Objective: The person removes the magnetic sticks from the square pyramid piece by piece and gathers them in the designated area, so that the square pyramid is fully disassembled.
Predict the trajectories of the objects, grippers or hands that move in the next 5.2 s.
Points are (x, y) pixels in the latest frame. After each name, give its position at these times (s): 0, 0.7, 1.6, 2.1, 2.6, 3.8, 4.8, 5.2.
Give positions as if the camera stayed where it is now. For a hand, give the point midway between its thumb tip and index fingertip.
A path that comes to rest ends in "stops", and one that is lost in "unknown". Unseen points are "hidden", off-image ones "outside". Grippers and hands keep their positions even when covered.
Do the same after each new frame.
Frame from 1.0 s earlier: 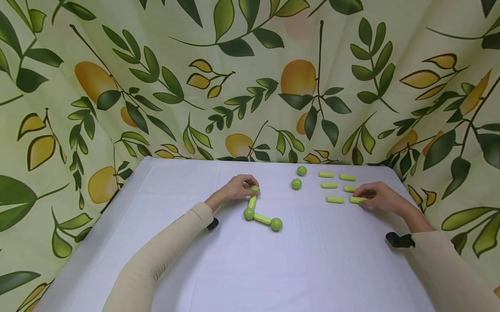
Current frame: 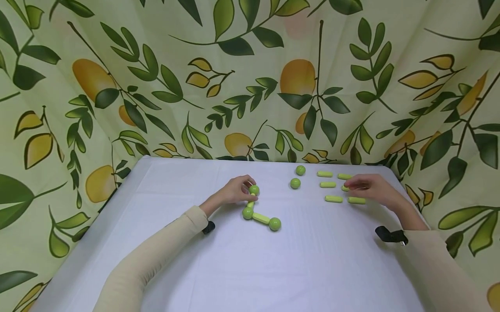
green magnetic ball: (254, 191) (260, 192) (258, 195) (261, 196) (261, 197) (274, 198) (309, 186) (310, 188)
green magnetic ball: (248, 213) (244, 211) hidden hidden hidden (234, 194) stops
light green magnetic stick: (261, 218) (253, 221) (235, 214) (233, 210) stops
green magnetic ball: (274, 224) (263, 231) (237, 229) (230, 223) stops
left hand: (258, 194) (263, 195) (249, 201) stops
right hand: (351, 191) (316, 188) (275, 192) (264, 197) (260, 199) (274, 200) (311, 188) (311, 190)

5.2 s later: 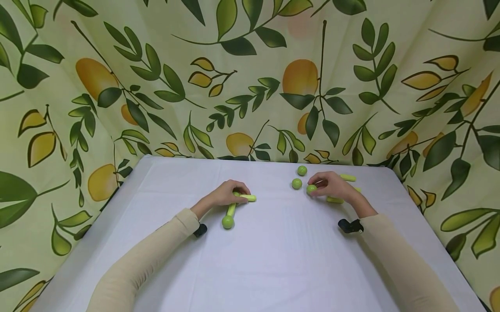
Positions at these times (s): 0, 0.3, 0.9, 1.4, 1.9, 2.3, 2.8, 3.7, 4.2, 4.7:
light green magnetic stick: (248, 198) (248, 198) (248, 198) (248, 198) (248, 198) (248, 199) (248, 198) (247, 198) (248, 198) (261, 199)
left hand: (251, 200) (251, 200) (251, 200) (251, 201) (246, 198) (242, 198) stops
right hand: (313, 190) (312, 191) (313, 189) (311, 181) (300, 181) (282, 187) (264, 192) (249, 200) (250, 201) (263, 201)

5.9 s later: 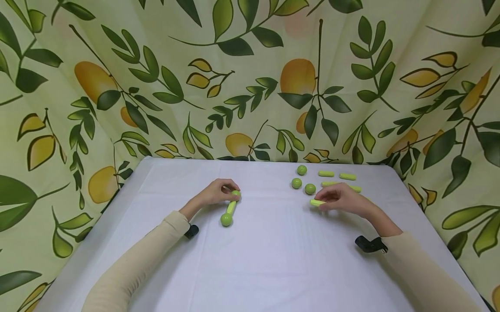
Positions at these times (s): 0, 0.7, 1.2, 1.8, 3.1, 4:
light green magnetic stick: (318, 203) (338, 210) stops
right hand: (321, 206) (342, 213) (341, 215) (342, 211) (299, 195) (270, 196)

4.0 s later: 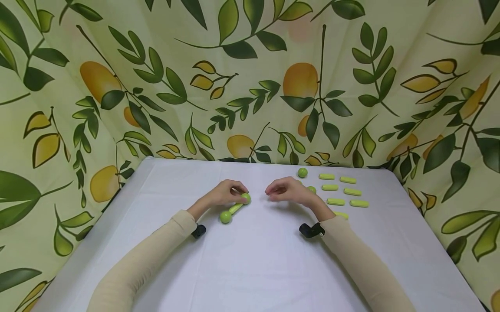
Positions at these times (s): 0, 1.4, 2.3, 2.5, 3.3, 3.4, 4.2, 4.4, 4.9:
green magnetic ball: (246, 198) (251, 202) (256, 202) (263, 201) (290, 200) (291, 200) (294, 203) stops
left hand: (249, 199) (241, 206) stops
right hand: (271, 198) (250, 204) (254, 204) (262, 203) (290, 201) (291, 201) stops

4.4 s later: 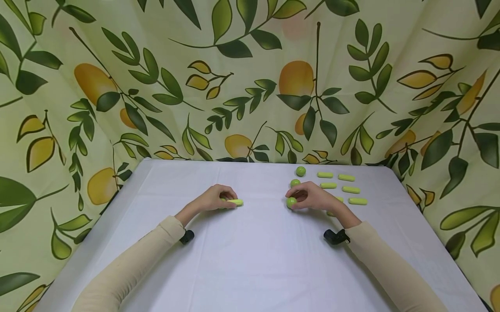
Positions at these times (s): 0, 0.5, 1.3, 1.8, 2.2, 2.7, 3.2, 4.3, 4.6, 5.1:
light green magnetic stick: (235, 202) (235, 203) (236, 203) (235, 202) (235, 203) (234, 203) (234, 203) (251, 201) (265, 201) (304, 200)
left hand: (238, 205) (238, 205) (239, 206) (234, 206) (226, 205) stops
right hand: (292, 204) (290, 203) (267, 196) (253, 198) (247, 200) (241, 202) (233, 206) (251, 205) (267, 204) (306, 202)

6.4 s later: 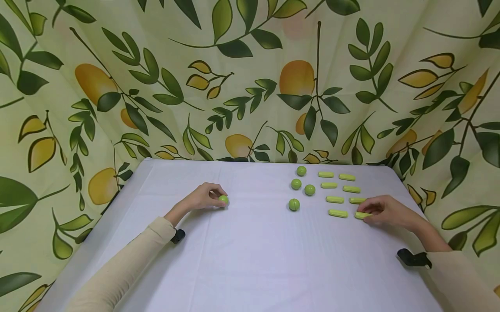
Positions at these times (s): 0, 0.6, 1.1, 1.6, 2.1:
green magnetic ball: (223, 200) (226, 199) (251, 193) (277, 189) (287, 191)
left hand: (227, 203) (231, 201) (255, 195) (280, 191) (291, 192)

